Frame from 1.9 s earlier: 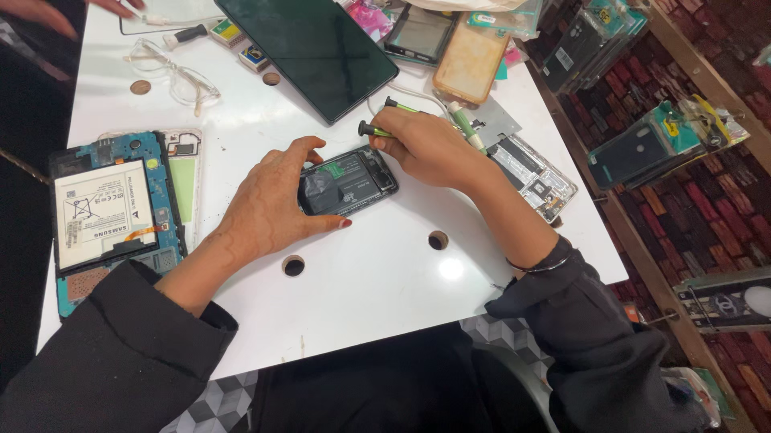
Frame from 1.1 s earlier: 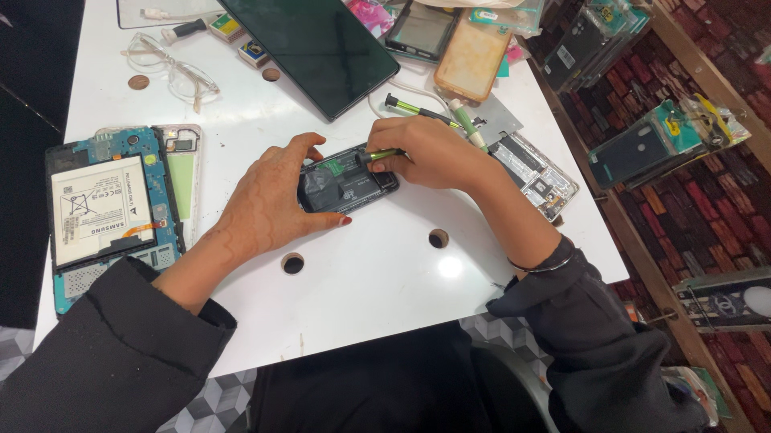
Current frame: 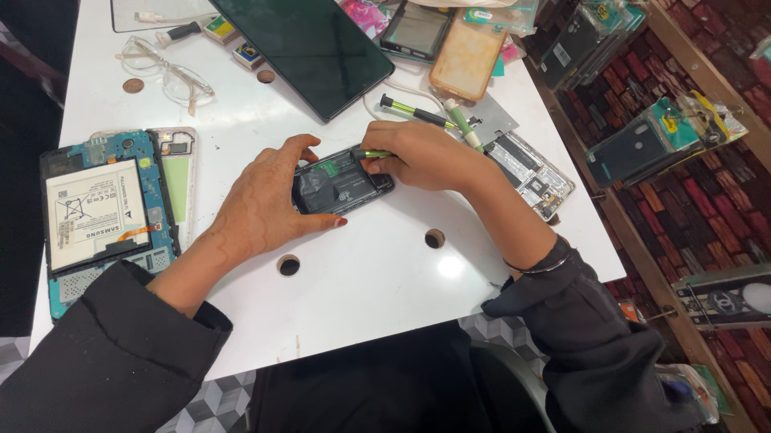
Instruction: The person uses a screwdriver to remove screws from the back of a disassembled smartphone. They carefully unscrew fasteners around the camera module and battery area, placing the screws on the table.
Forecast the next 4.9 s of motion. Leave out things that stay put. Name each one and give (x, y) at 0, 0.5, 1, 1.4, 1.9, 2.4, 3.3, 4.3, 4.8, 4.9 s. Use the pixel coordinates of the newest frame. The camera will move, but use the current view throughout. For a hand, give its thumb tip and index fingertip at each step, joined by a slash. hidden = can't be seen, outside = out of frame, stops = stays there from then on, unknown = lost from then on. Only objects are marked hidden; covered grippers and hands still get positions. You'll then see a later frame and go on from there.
green and black precision screwdriver: (382, 154) (379, 157) (379, 155) (379, 154) (379, 155) (380, 148) (385, 112) (382, 115) stops
right hand: (372, 169)/(368, 156) (367, 171)/(366, 154) (365, 168)/(367, 155) (364, 166)/(366, 155) (365, 169)/(365, 154) (367, 160)/(363, 149) (385, 101)/(399, 63) (382, 106)/(401, 77) (380, 122)/(399, 81) (392, 124)/(401, 80)

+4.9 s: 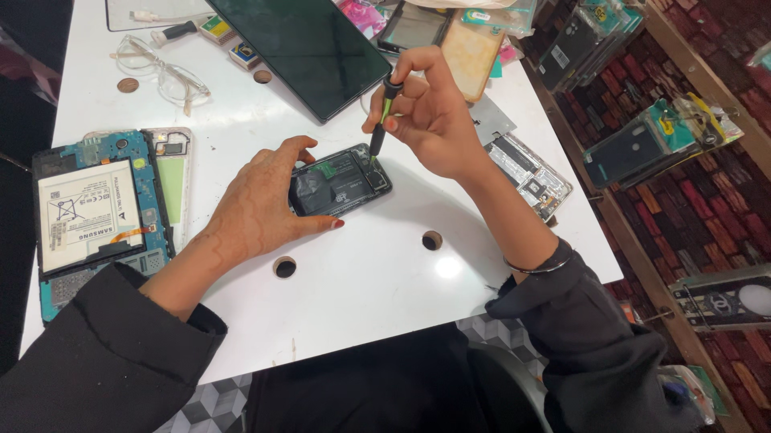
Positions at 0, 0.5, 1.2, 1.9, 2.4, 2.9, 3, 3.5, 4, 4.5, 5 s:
right hand: (391, 125)/(400, 80) (371, 140)/(381, 94) (365, 140)/(382, 81) (364, 131)/(376, 78) (367, 130)/(385, 82) (367, 134)/(383, 88) (369, 129)/(377, 82) (370, 126)/(385, 73) (374, 128)/(386, 71) (363, 131)/(378, 66) (354, 149)/(387, 81)

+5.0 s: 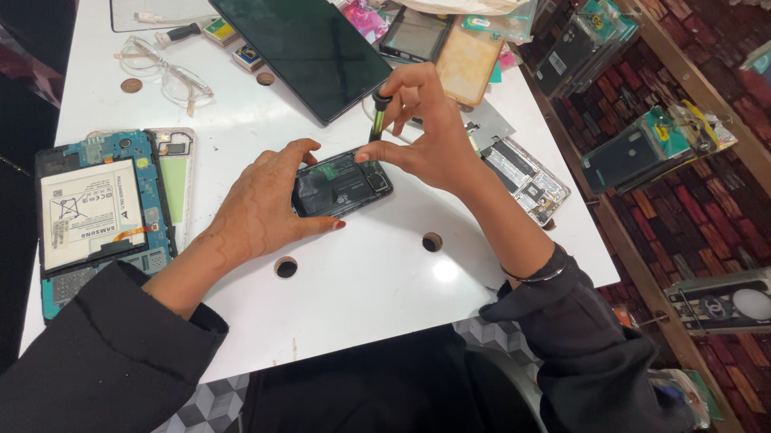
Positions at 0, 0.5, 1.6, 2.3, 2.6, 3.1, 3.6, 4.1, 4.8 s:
green and black precision screwdriver: (377, 125) (375, 128) (375, 128) (361, 120) stops
left hand: (339, 230)/(317, 150) (340, 231)/(318, 150) (244, 132)/(230, 95) (199, 142)/(206, 139) (207, 144)/(225, 142) (193, 142)/(201, 140) (202, 148)/(206, 147) (201, 144)/(212, 144) (231, 155)/(234, 148)
right hand: (355, 151)/(387, 85) (359, 151)/(386, 91) (359, 153)/(385, 86) (346, 141)/(355, 71) (345, 133)/(354, 61) (354, 136)/(347, 69) stops

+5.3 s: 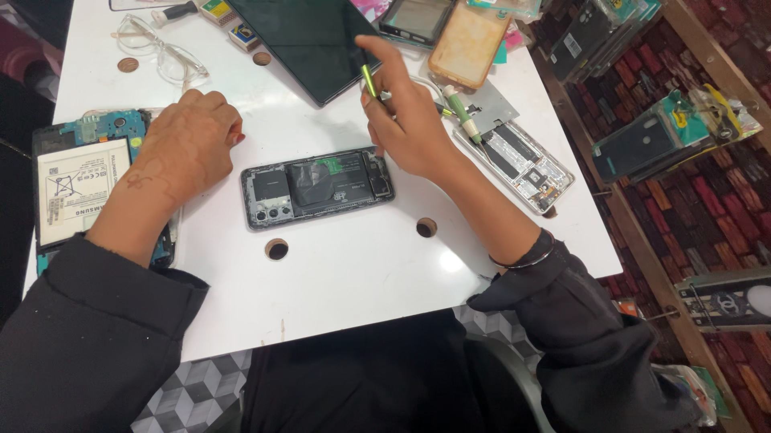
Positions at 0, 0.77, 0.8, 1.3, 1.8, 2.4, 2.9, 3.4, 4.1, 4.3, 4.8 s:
black smartphone with back cover removed: (318, 188) (339, 184) (344, 183) (353, 179) (352, 186) stops
green and black precision screwdriver: (373, 94) (357, 145) (359, 144) (342, 135) (332, 158) (343, 150) (350, 140) (341, 151) (342, 147) (340, 148) (338, 153)
left hand: (230, 136)/(234, 135) (234, 144)/(232, 134) (235, 143)/(233, 134) (284, 149)/(288, 147) (305, 157)/(316, 155) (306, 147)/(317, 147) (303, 140)/(311, 138) (294, 153)/(297, 139) (300, 159)/(306, 145) stops
right hand: (369, 102)/(363, 45) (357, 212)/(323, 134) (362, 211)/(328, 133) (323, 157)/(324, 128) (324, 158)/(317, 147) (325, 153)/(316, 135) (337, 140)/(328, 123) (325, 163)/(318, 148) (319, 159)/(320, 151) (321, 159)/(320, 150) (323, 176)/(320, 167)

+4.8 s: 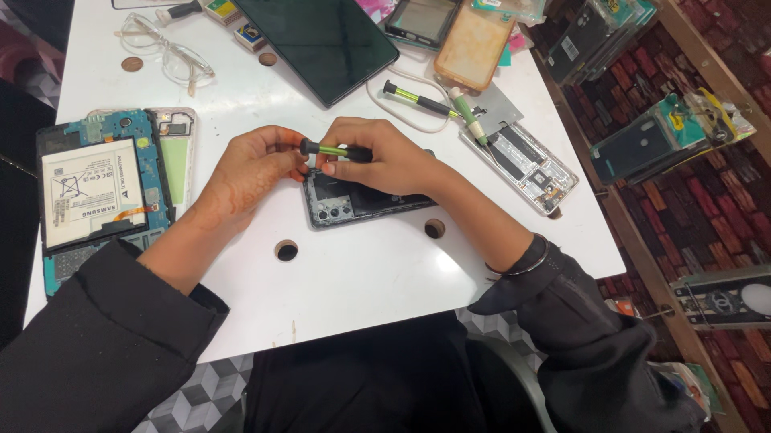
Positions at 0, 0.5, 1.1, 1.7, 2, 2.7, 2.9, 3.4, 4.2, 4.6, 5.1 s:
green and black precision screwdriver: (341, 152) (342, 152) (320, 180) (320, 183) (365, 140) (377, 135) (372, 135) (362, 149) (323, 186) (321, 178) (336, 172)
left hand: (303, 157)/(310, 146) (301, 155)/(309, 145) (304, 155)/(310, 147) (303, 155)/(310, 147) (302, 162)/(310, 146) (311, 194)/(309, 155) (311, 203)/(312, 155) (293, 191)/(301, 152) stops
right hand: (326, 174)/(323, 165) (326, 173)/(322, 169) (323, 179)/(310, 175) (325, 179)/(310, 180) (330, 141)/(329, 137) (326, 129)/(337, 117) (317, 137)/(337, 113) (339, 158)/(316, 118) (336, 196)/(311, 186) (322, 195)/(314, 174) (341, 183)/(320, 173)

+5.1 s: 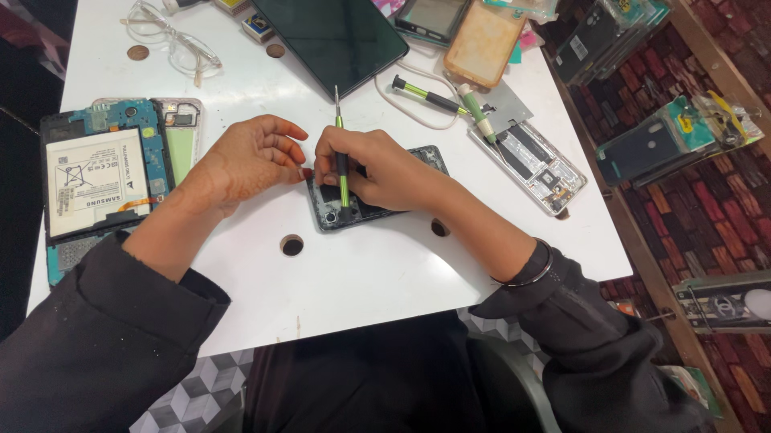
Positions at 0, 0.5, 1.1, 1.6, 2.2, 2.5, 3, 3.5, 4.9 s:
green and black precision screwdriver: (342, 165) (372, 117) (336, 115) (328, 126) (322, 133) (321, 143) (318, 142) (319, 139) (314, 147)
right hand: (346, 176)/(326, 166) (347, 120)/(325, 114) (329, 139)/(352, 56) (323, 148)/(345, 73) (314, 158)/(333, 80) (319, 162)/(335, 102) (319, 161)/(322, 105) (321, 163)/(323, 100) (312, 179)/(327, 117)

